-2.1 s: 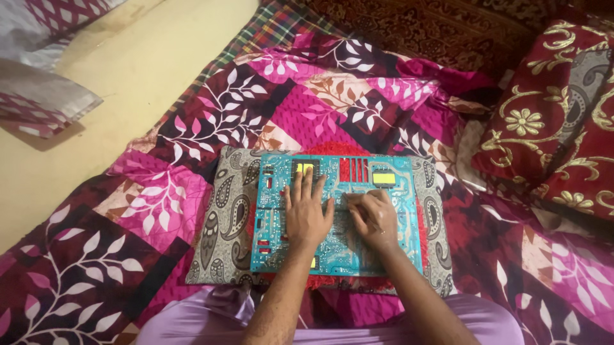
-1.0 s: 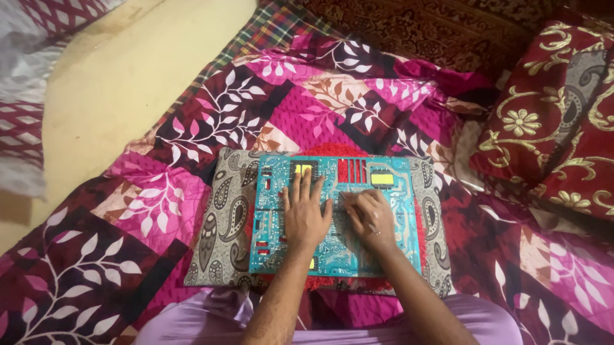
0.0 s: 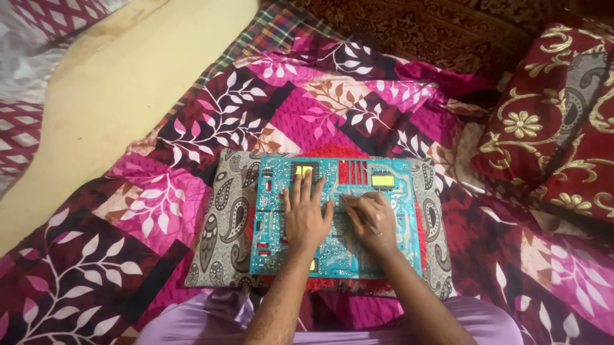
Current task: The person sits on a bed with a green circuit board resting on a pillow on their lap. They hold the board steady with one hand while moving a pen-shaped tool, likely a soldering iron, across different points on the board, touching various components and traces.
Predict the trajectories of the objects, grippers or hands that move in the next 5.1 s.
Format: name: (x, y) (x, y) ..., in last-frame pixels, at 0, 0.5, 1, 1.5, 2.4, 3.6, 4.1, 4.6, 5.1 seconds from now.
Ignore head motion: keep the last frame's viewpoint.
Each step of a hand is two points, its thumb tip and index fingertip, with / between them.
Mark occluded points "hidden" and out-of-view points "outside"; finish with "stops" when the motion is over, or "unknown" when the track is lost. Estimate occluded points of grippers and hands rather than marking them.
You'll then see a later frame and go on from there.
thin pen-shaped metal tool: (363, 216) (363, 216) (361, 215) (363, 217) (362, 216) (375, 213) (333, 199) (311, 195) (298, 193)
left hand: (331, 199)/(321, 176) (331, 200)/(321, 176) (331, 200)/(321, 175) (331, 200)/(321, 176) (332, 199)/(322, 175) (335, 191)/(324, 169) (334, 199)/(341, 193) (303, 212)/(309, 197) (291, 222)/(299, 192)
right hand: (347, 209)/(346, 201) (349, 211)/(347, 202) (348, 210)/(347, 204) (349, 210)/(346, 201) (348, 209)/(347, 204) (356, 200)/(359, 197) (338, 207)/(332, 175) (325, 216)/(351, 186) (321, 220)/(343, 188)

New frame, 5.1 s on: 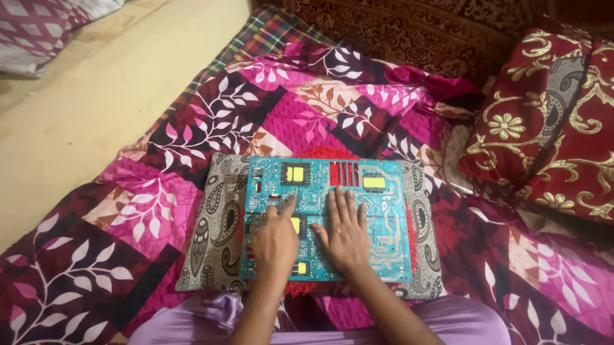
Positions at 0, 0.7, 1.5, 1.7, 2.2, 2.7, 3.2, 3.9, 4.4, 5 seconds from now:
thin pen-shaped metal tool: (291, 196) (275, 197) hidden hidden hidden hidden hidden hidden hidden hidden
left hand: (284, 225)/(291, 195) (264, 216)/(273, 195) (276, 201)/(276, 197) (277, 198)/(275, 205) (278, 205)/(276, 202) (277, 207)/(279, 200) (276, 202)/(276, 195) (266, 209)/(277, 189) (271, 200)/(276, 195) (273, 200)/(277, 198)

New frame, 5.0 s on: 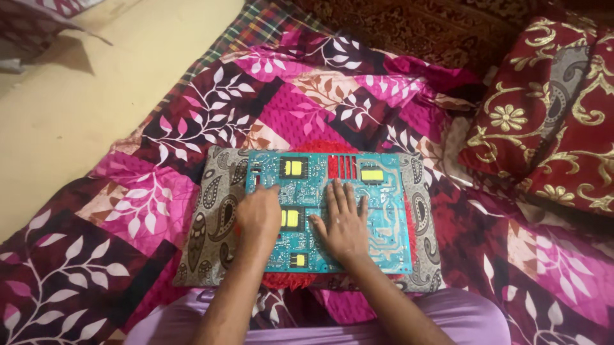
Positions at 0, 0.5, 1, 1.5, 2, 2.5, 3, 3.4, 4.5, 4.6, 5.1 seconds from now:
left hand: (271, 193)/(274, 192) (267, 198)/(273, 191) (268, 195)/(272, 187) (270, 184)/(269, 188) (268, 194)/(272, 189) (267, 206)/(272, 196) (263, 201)/(270, 189) (264, 202)/(269, 191) (259, 188)/(260, 188) (260, 187)/(261, 189) (257, 187)/(262, 181)

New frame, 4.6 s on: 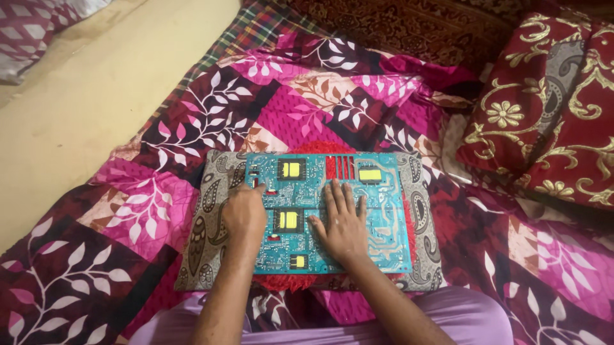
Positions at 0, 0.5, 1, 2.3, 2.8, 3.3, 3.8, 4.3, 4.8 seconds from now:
left hand: (260, 190)/(261, 191) (257, 189)/(262, 184) (259, 191)/(262, 191) (257, 193)/(265, 181) (256, 201)/(265, 183) (257, 206)/(263, 188) (256, 201)/(264, 184) (258, 196)/(264, 183) (260, 194)/(265, 183)

